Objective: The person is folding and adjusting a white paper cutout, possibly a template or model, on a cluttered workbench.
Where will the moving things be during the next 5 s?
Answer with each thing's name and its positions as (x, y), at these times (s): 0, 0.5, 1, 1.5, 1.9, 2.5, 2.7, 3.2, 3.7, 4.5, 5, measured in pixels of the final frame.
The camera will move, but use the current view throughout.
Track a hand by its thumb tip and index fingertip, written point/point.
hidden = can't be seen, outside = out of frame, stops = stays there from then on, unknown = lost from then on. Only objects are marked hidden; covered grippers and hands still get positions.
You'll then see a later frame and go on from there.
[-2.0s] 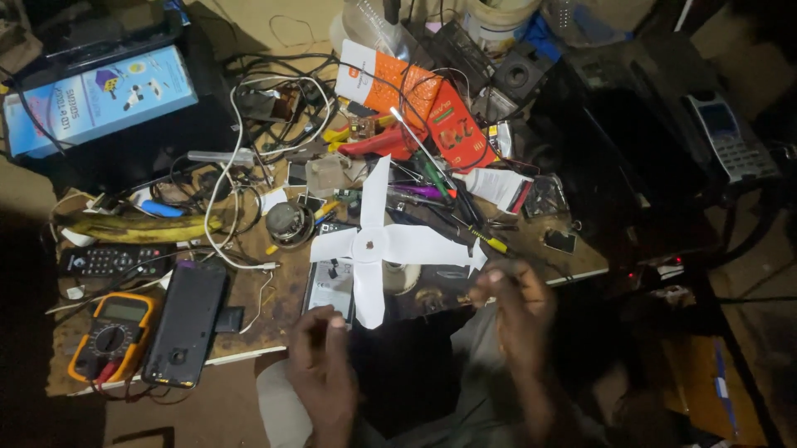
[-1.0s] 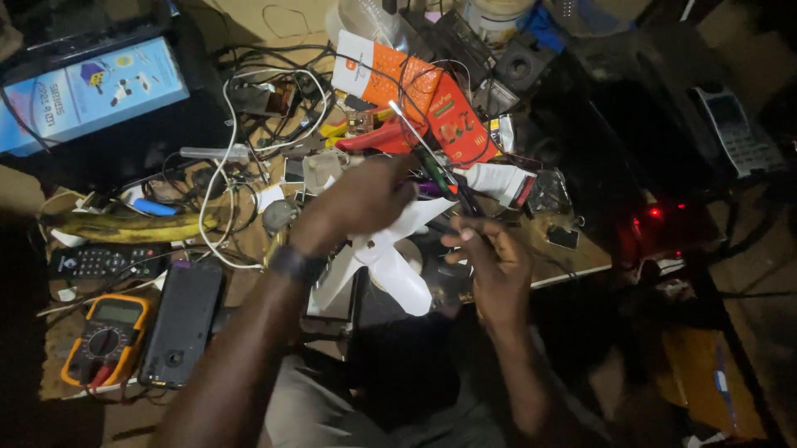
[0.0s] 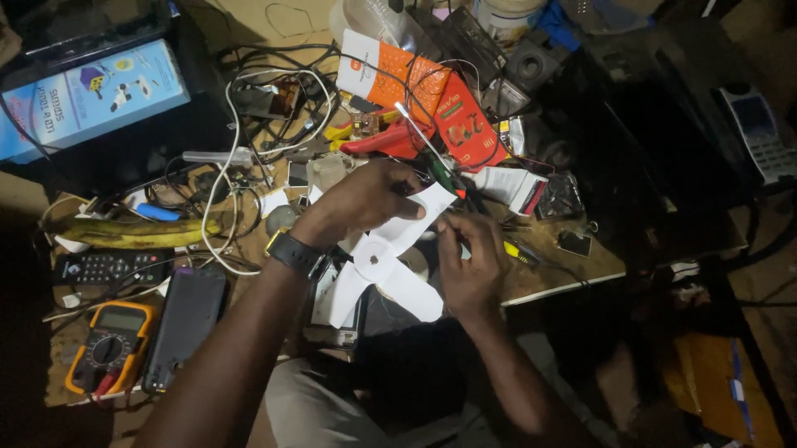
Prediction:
small metal razor blade: (437, 221) (434, 218) (430, 216) hidden hidden hidden hidden hidden hidden (463, 223) (475, 224)
left hand: (422, 214)/(425, 195) (424, 215)/(425, 192) (428, 213)/(433, 202) (413, 209)/(421, 201) (416, 213)/(431, 199) (421, 212)/(420, 205) (420, 211)/(418, 211) (420, 209)/(413, 215) (421, 211)/(416, 202) (417, 218)/(418, 200) (430, 206)/(437, 193)
right hand: (444, 223)/(446, 217) (439, 219)/(444, 214) (432, 215)/(437, 215) (433, 212)/(437, 217) (428, 214)/(434, 221) (433, 208)/(432, 219) (432, 210)/(431, 220) (435, 204)/(428, 218) (425, 209)/(429, 221) (460, 240)/(460, 247) (469, 232)/(470, 231)

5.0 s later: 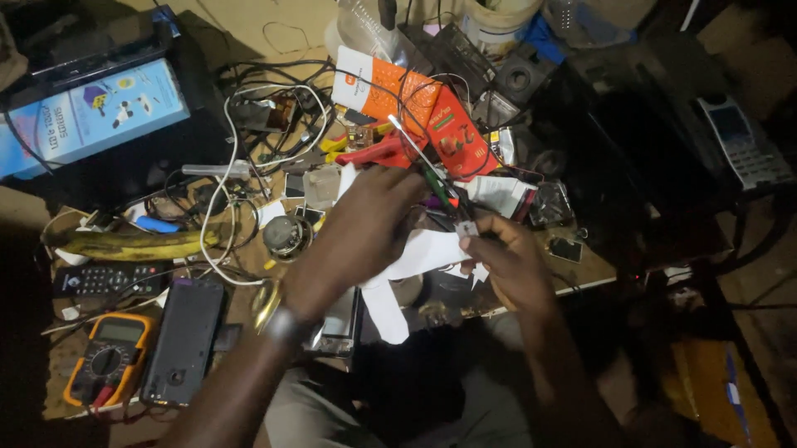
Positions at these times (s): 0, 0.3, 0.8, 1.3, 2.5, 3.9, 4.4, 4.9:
small metal razor blade: (467, 230) (471, 253) (479, 298) (407, 261) (403, 268) (404, 272) (405, 276) (402, 284)
left hand: (420, 214)/(427, 201) (458, 355)/(457, 370) (401, 294)/(405, 282) (393, 301)/(394, 277) (380, 292)/(385, 270) stops
right hand: (461, 238)/(463, 237) (466, 265)/(478, 266) (477, 308)/(472, 304) (412, 266)/(412, 266) (407, 273)/(401, 272) (406, 277)/(396, 270) (406, 282)/(398, 280) (407, 292)/(404, 289)

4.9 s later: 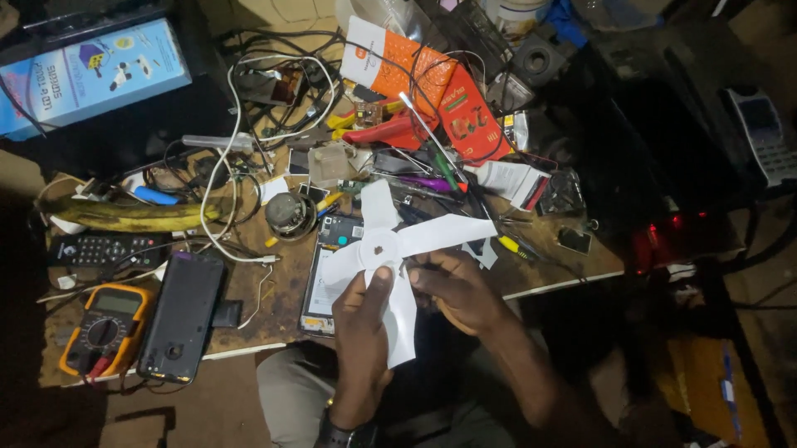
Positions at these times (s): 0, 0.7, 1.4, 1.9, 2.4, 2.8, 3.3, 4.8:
small metal razor blade: (406, 268) (407, 279) (405, 310) (411, 328) (412, 326) (416, 329) (431, 300) (425, 307)
left hand: (383, 267)/(394, 251) (381, 266)/(397, 256) (382, 266)/(394, 256) (381, 265)/(386, 246) (384, 267)/(396, 255) (389, 267)/(398, 250) (385, 262)/(389, 246) (399, 274)/(404, 277)
right hand: (410, 275)/(407, 272) (410, 287)/(410, 295) (412, 315)/(408, 317) (414, 331)/(417, 334) (416, 328)/(424, 330) (420, 332)/(428, 331) (438, 314)/(434, 312) (427, 315)/(425, 315)

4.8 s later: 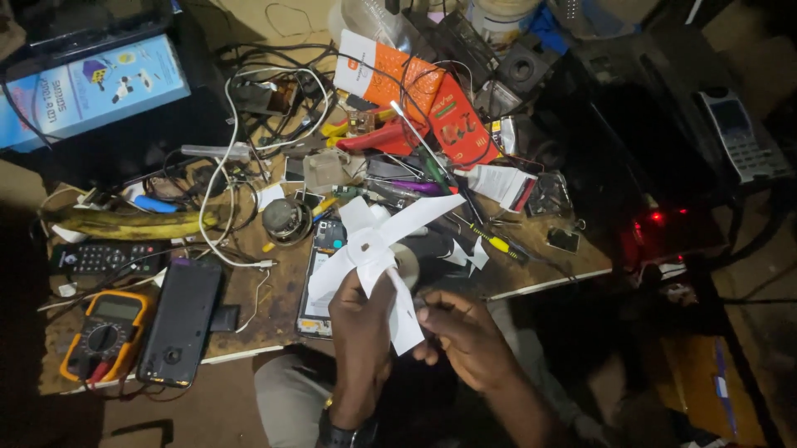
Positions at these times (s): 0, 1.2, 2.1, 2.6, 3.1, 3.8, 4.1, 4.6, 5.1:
left hand: (392, 272)/(396, 276) (387, 264)/(389, 258) (382, 268)/(385, 252) (381, 276)/(379, 252) (382, 275)/(392, 267) (403, 287)/(397, 269) (398, 289)/(395, 274) (406, 290)/(399, 268) (395, 277)/(401, 264)
right hand: (420, 313)/(419, 313) (431, 314)/(431, 322) (432, 322)/(430, 319) (442, 304)/(433, 298) (422, 314)/(419, 313) (410, 339)/(417, 341) (426, 312)/(415, 316) (419, 312)/(412, 313) (420, 303)/(414, 306)

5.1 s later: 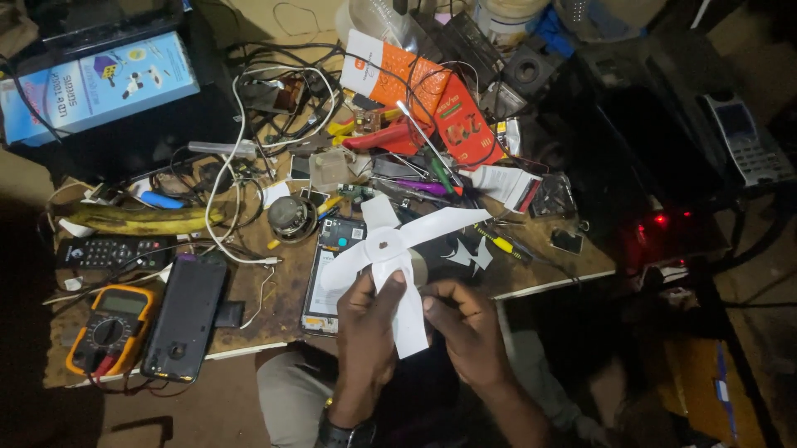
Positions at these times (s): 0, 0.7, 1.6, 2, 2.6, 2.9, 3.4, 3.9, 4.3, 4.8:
small metal razor blade: hidden (412, 311) (412, 315) (410, 316) (428, 321) hidden hidden hidden (461, 245) (465, 225)
left hand: (401, 275)/(407, 263) (396, 270)/(407, 271) (394, 266)/(407, 262) (390, 267)/(405, 277) (388, 272)/(400, 258) (377, 281)/(399, 297) (404, 285)/(413, 244) (438, 243)/(460, 218) (427, 223)/(445, 206) (429, 220)/(448, 203)
right hand: (426, 301)/(419, 304) (419, 315)/(418, 323) (419, 316)/(413, 324) (418, 323)/(411, 328) (431, 330)/(426, 328) (448, 297)/(441, 291) (471, 262)/(466, 259) (470, 239)/(469, 235) (466, 248)/(469, 247) (470, 231)/(469, 228)

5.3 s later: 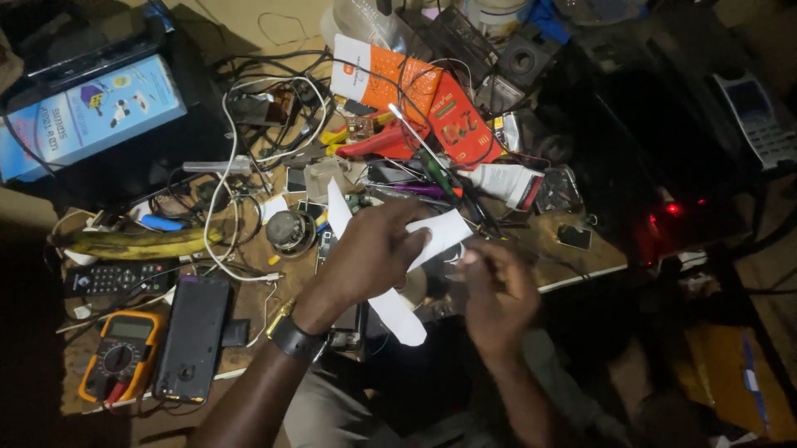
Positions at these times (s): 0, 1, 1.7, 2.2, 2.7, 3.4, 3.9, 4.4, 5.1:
small metal razor blade: (463, 250) (458, 312) (433, 312) hidden hidden (420, 327) stops
left hand: (421, 233)/(439, 209) (400, 299)/(403, 280) (404, 303)/(410, 292) (411, 308)/(413, 284) (413, 309)/(419, 290) (408, 306)/(417, 295) (408, 308)/(417, 290) (415, 305)/(419, 279) (408, 295)/(415, 285)
right hand: (467, 254)/(471, 247) (467, 313)/(466, 315) (436, 317)/(433, 314) (434, 315)/(430, 311) (433, 324)/(433, 320) (426, 334)/(434, 336) (426, 337)/(430, 342) (435, 337)/(434, 338) (433, 337)/(427, 338)

